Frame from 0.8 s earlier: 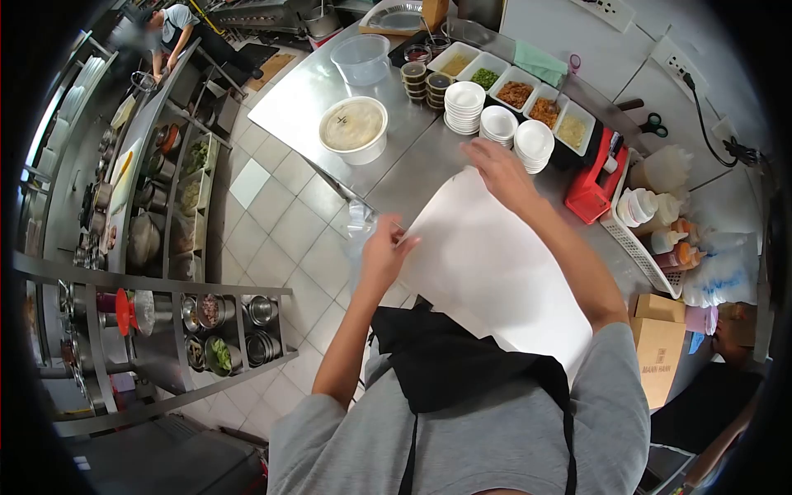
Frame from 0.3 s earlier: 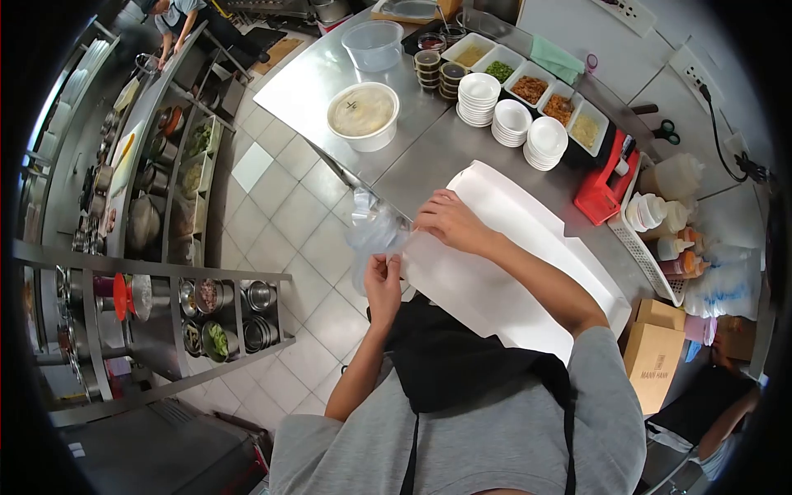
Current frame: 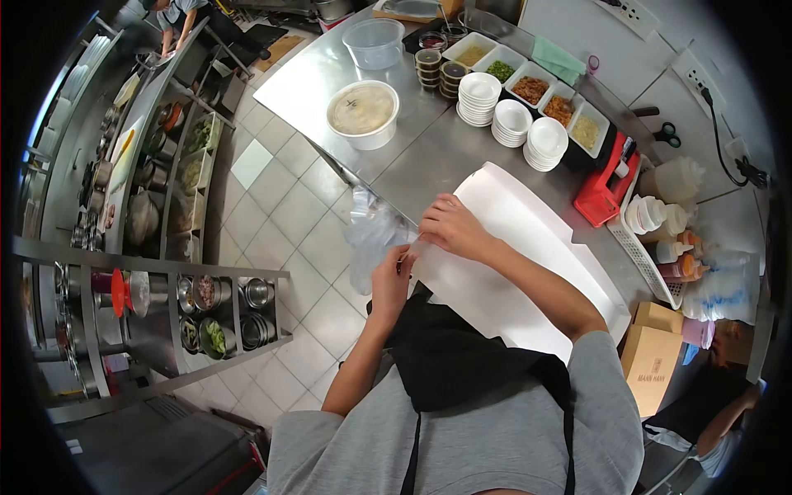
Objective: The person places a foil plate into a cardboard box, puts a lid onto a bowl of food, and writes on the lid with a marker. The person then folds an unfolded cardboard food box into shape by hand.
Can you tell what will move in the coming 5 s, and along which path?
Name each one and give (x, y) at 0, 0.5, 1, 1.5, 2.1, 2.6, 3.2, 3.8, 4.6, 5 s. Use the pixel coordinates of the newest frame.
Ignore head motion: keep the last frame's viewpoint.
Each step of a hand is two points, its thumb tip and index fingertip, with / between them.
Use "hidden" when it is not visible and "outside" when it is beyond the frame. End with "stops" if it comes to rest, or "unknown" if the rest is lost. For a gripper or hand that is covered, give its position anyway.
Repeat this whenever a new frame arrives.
brown cardboard food box with white interior: (517, 267) (518, 269) (523, 280) (514, 275) (524, 119) (573, 217) (578, 110) (531, 266) (750, 186) (637, 259)
left hand: (411, 252)/(407, 251) (413, 248)/(413, 243) (413, 257)/(418, 247) (401, 238)/(398, 227) (466, 197)/(465, 186) (440, 158)/(439, 126) (499, 122)/(483, 100) (531, 225)/(518, 201) (649, 77)/(631, 47) (613, 185)/(599, 181)
right hand: (427, 236)/(426, 232) (433, 232)/(432, 223) (440, 235)/(436, 233) (478, 204)/(476, 172) (631, 166)/(626, 152) (626, 206)/(632, 175) (689, 262)/(676, 227) (605, 261)/(604, 245) (765, 288)/(749, 293) (668, 304)/(658, 311)

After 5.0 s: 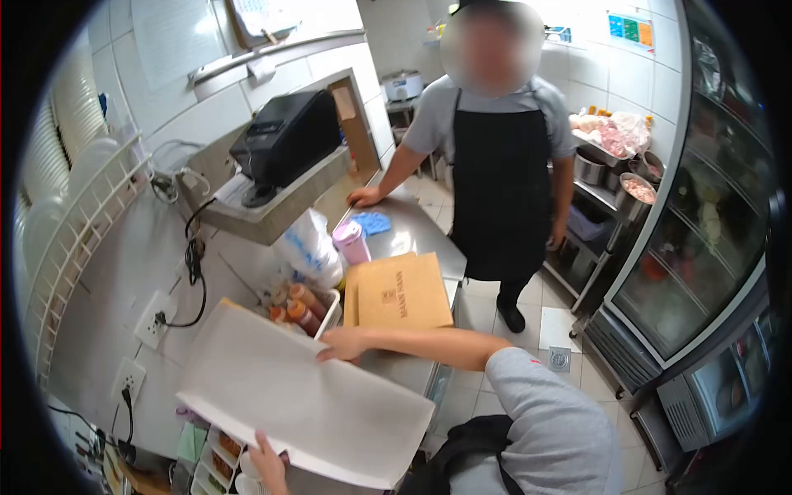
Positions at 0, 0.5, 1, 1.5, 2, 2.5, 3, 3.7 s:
brown cardboard food box with white interior: (301, 396) (321, 414) (347, 439) (361, 449) (364, 461) (364, 462) (365, 453) (356, 407)
left hand: (258, 430)/(262, 432) (284, 441)/(290, 441) (312, 465)/(311, 462) (321, 477)/(316, 469) (310, 475)/(303, 464) (344, 493)/(330, 486) outside/(357, 494) (340, 460)/(353, 460)
right hand: (316, 360)/(331, 353) (349, 375)/(353, 376) (368, 391)/(366, 391) (351, 384)/(369, 395) (348, 404)/(362, 405) (392, 425)/(384, 410) (393, 417)/(396, 409) (401, 390)/(407, 389)

